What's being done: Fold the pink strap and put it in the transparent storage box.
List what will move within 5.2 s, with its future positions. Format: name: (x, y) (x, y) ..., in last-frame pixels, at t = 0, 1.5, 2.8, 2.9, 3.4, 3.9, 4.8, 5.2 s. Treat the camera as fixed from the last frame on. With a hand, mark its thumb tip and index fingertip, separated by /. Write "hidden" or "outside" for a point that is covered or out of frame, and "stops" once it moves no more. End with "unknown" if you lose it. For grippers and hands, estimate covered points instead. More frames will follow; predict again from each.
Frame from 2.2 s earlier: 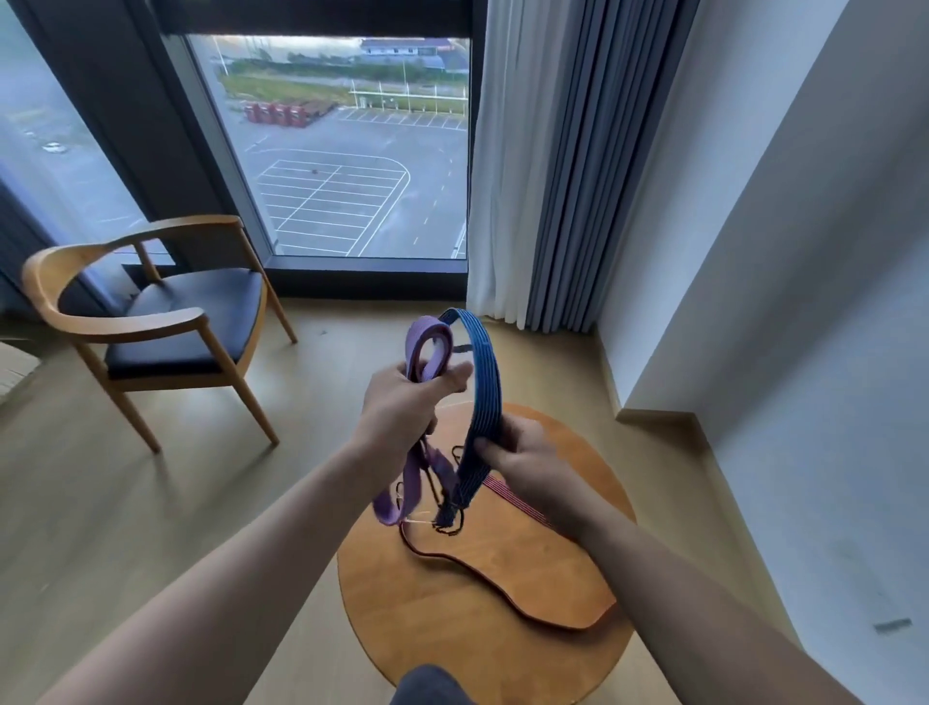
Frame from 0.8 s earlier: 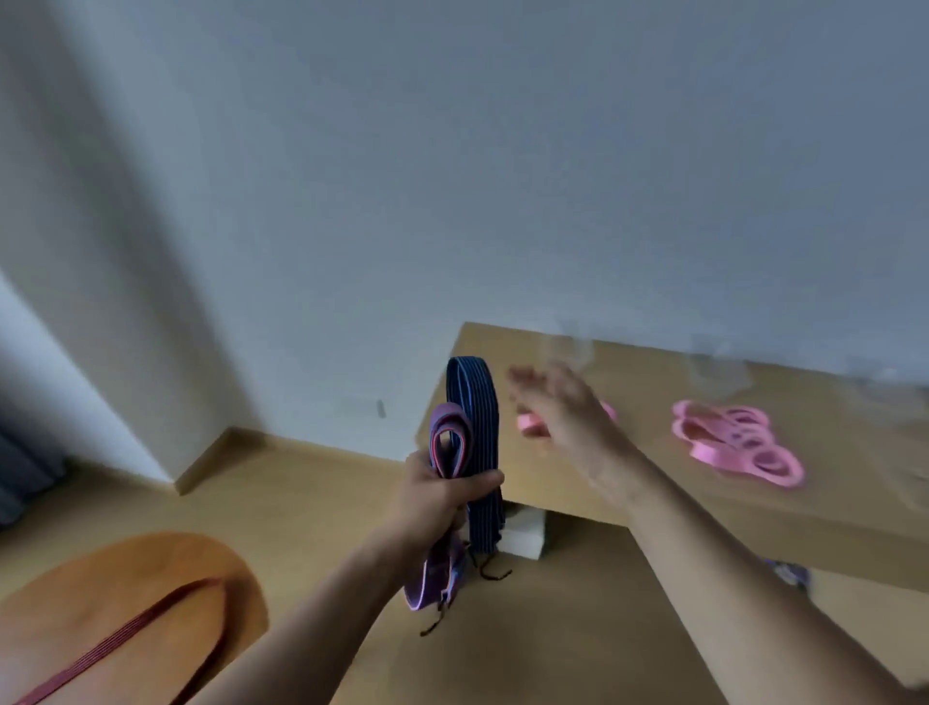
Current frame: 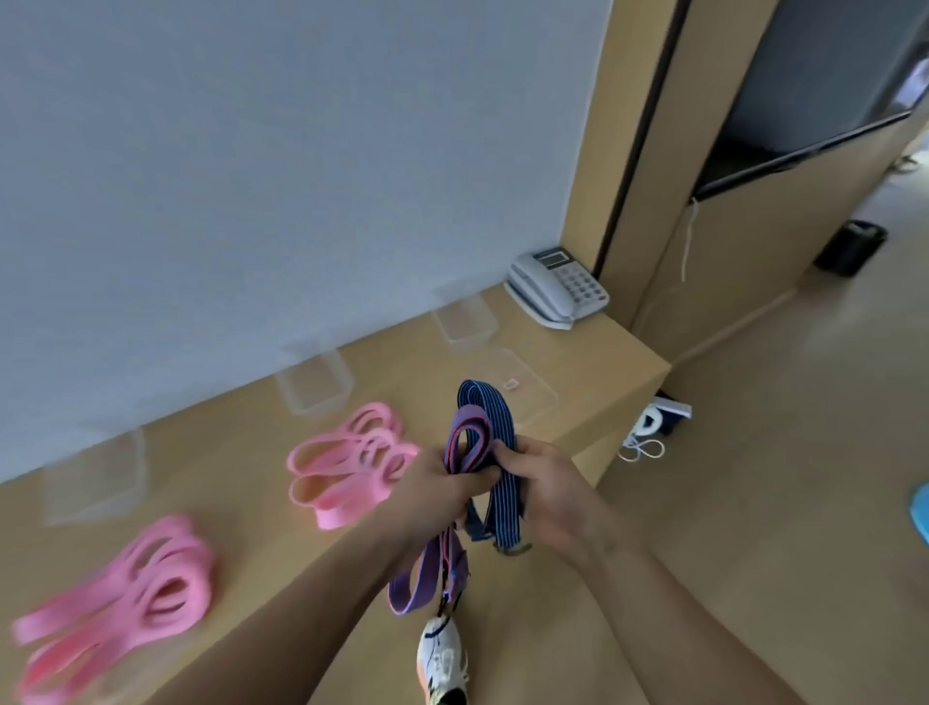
purple strap with hooks: (443, 516) (507, 389) hidden hidden hidden hidden hidden hidden
blue strap with hooks: (496, 458) (504, 347) stops
left hand: (491, 477)/(477, 486) (556, 367)/(537, 357) unknown
right hand: (491, 439)/(468, 451) (589, 330)/(584, 316) outside outside outside outside unknown

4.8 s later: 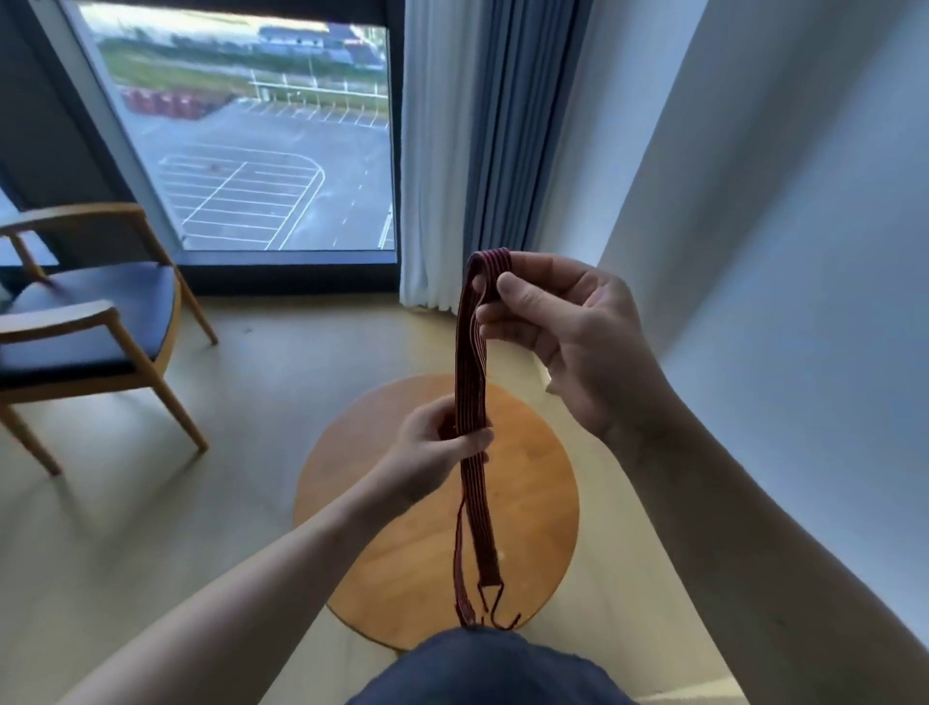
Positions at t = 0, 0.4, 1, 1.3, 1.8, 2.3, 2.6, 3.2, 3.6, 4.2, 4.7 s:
red striped strap with hooks: (472, 422) (491, 407) (490, 473) (462, 499) (574, 589) outside hidden hidden hidden hidden hidden
left hand: (485, 438)/(482, 429) (503, 356)/(515, 359) (499, 426)/(527, 457) (500, 432)/(500, 499) (572, 593)/(554, 570) outside unknown
right hand: (507, 283)/(491, 269) (479, 507)/(477, 466) (503, 419)/(505, 432) (524, 464)/(559, 451) (566, 616)/(579, 632) outside unknown

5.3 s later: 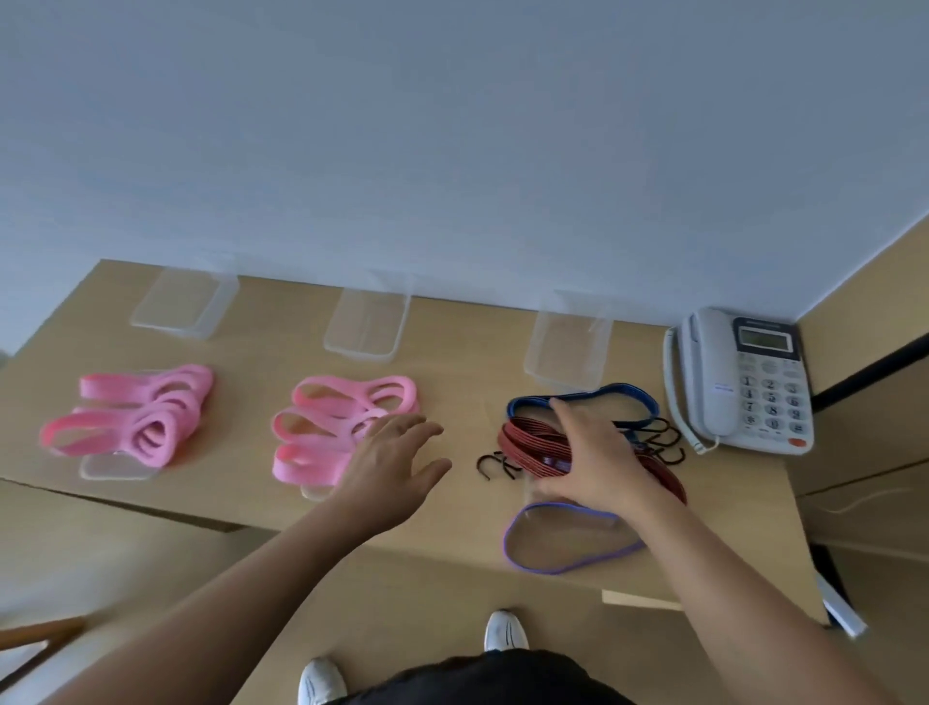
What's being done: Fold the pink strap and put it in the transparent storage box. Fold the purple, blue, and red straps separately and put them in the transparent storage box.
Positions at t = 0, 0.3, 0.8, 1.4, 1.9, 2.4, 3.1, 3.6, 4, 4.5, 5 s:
pink strap with ring handles: (116, 432) (116, 432) (116, 432) (133, 424) (29, 330) outside outside outside outside outside outside
left hand: (444, 463)/(437, 430) (308, 484)/(310, 439) (49, 511)/(54, 468) (41, 436)/(44, 402) outside/(0, 290) outside outside outside outside outside outside
right hand: (527, 481)/(554, 398) (394, 465)/(421, 406) (143, 501)/(182, 451) (113, 412)/(123, 408) outside outside outside outside outside outside outside

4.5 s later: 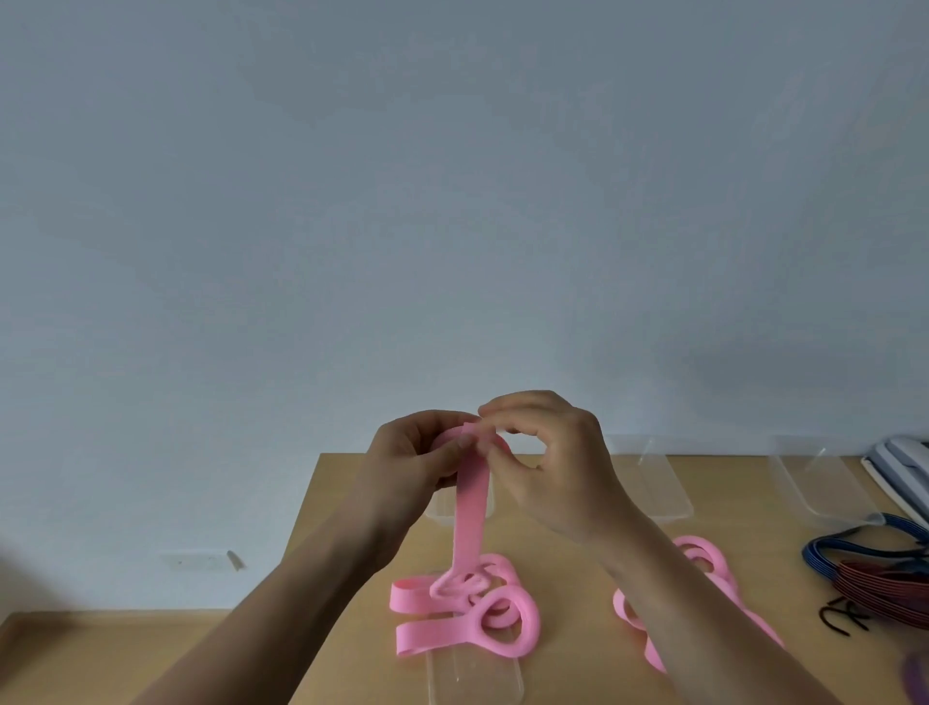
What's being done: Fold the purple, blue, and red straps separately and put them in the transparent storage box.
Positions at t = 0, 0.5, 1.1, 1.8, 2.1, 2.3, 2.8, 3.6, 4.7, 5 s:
pink strap with ring handles: (472, 491) (470, 478) (463, 494) (468, 499) (476, 495) (478, 507) (480, 519) stops
left hand: (467, 441)/(483, 431) (471, 430)/(474, 439) (477, 426)/(492, 449) (474, 461)/(490, 467) (483, 458)/(500, 462) (478, 447)/(502, 457) (482, 475)/(495, 457) (482, 476)/(500, 489) (478, 495)/(496, 476) (483, 487)/(499, 494)
right hand: (488, 438)/(476, 417) (482, 430)/(480, 425) (490, 437)/(492, 441) (483, 445)/(485, 450) (492, 455)/(491, 441) (494, 459)/(493, 454) (501, 462)/(491, 447) (505, 467)/(497, 450) (499, 481)/(482, 465) (504, 480)/(486, 464)

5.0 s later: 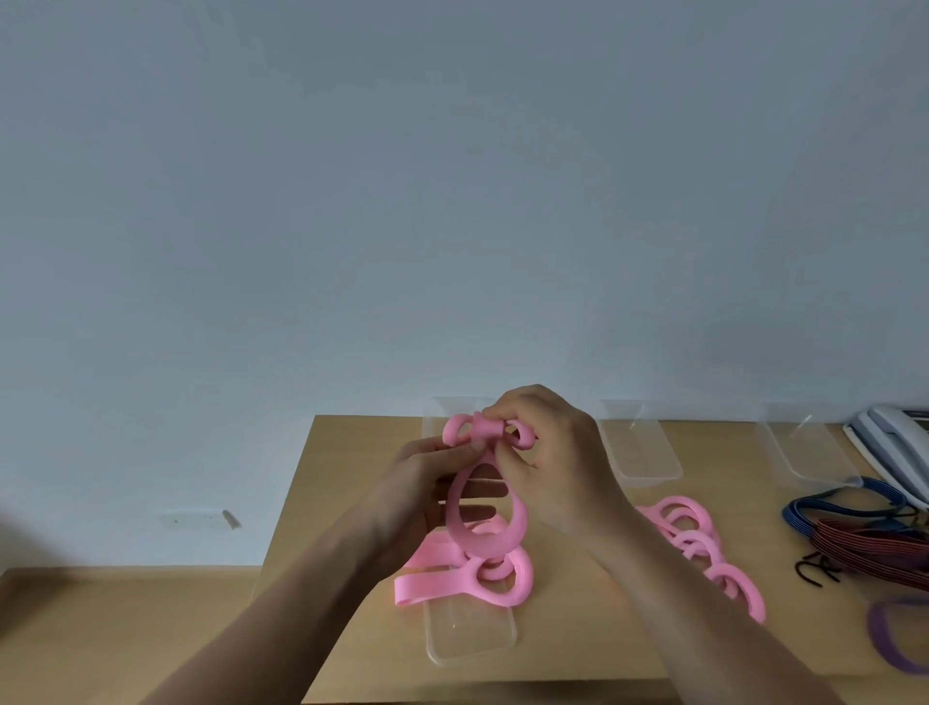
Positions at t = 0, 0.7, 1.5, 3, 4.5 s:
pink strap with ring handles: (486, 472) (440, 479) (392, 504) (448, 430) (408, 427)
pink strap with ring handles: (466, 583) (466, 583) (466, 583) (466, 583) (444, 492)
left hand: (487, 444)/(501, 451) (438, 461)/(460, 449) (381, 517)/(419, 489) (421, 460)/(420, 457) (444, 494)/(436, 510)
right hand: (507, 437)/(490, 421) (443, 451)/(427, 424) (406, 517)/(396, 511) (461, 436)/(446, 419) (483, 415)/(471, 407)

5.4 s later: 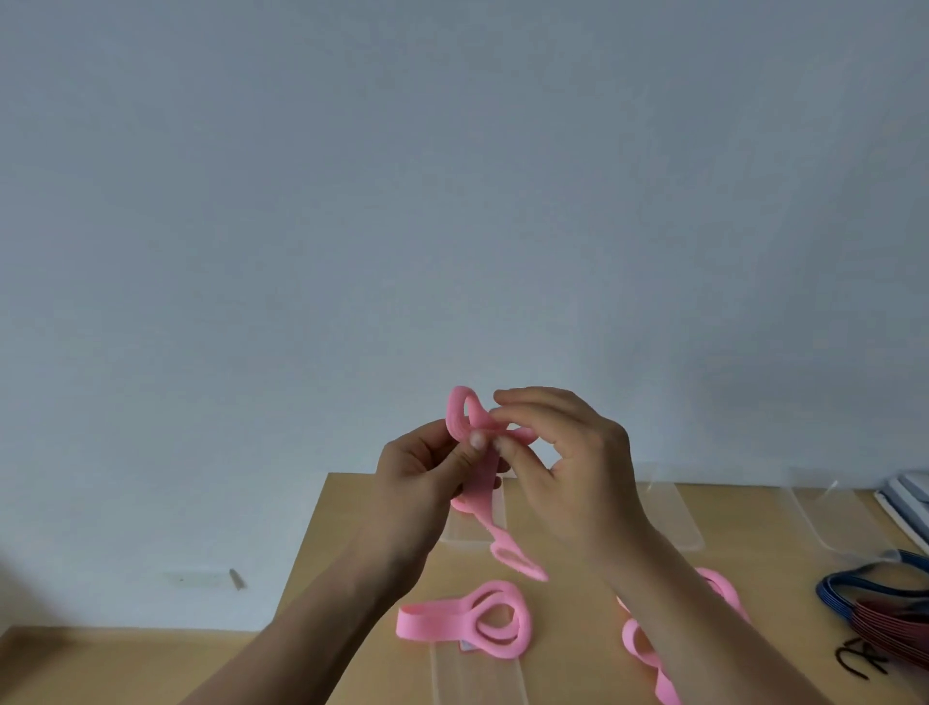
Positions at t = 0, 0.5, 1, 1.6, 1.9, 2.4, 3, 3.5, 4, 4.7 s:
pink strap with ring handles: (483, 472) (490, 497) (523, 514) (520, 517) (502, 528) (497, 523) (498, 522) (500, 528) (498, 521) (497, 538)
left hand: (480, 432)/(502, 427) (505, 440)/(529, 432) (526, 446)/(548, 460) (512, 494)/(530, 467) (510, 485)/(518, 469) (525, 485)/(512, 463) (512, 475)/(513, 501) (499, 476)/(516, 479) (502, 483)/(515, 478) (510, 504)/(518, 487)
right hand: (505, 431)/(497, 410) (513, 426)/(522, 424) (532, 446)/(539, 457) (548, 465)/(517, 464) (526, 467)/(511, 450) (536, 468)/(526, 469) (529, 458)/(515, 444) (526, 465)/(515, 452) (531, 462)/(519, 446) (522, 490)/(515, 459)

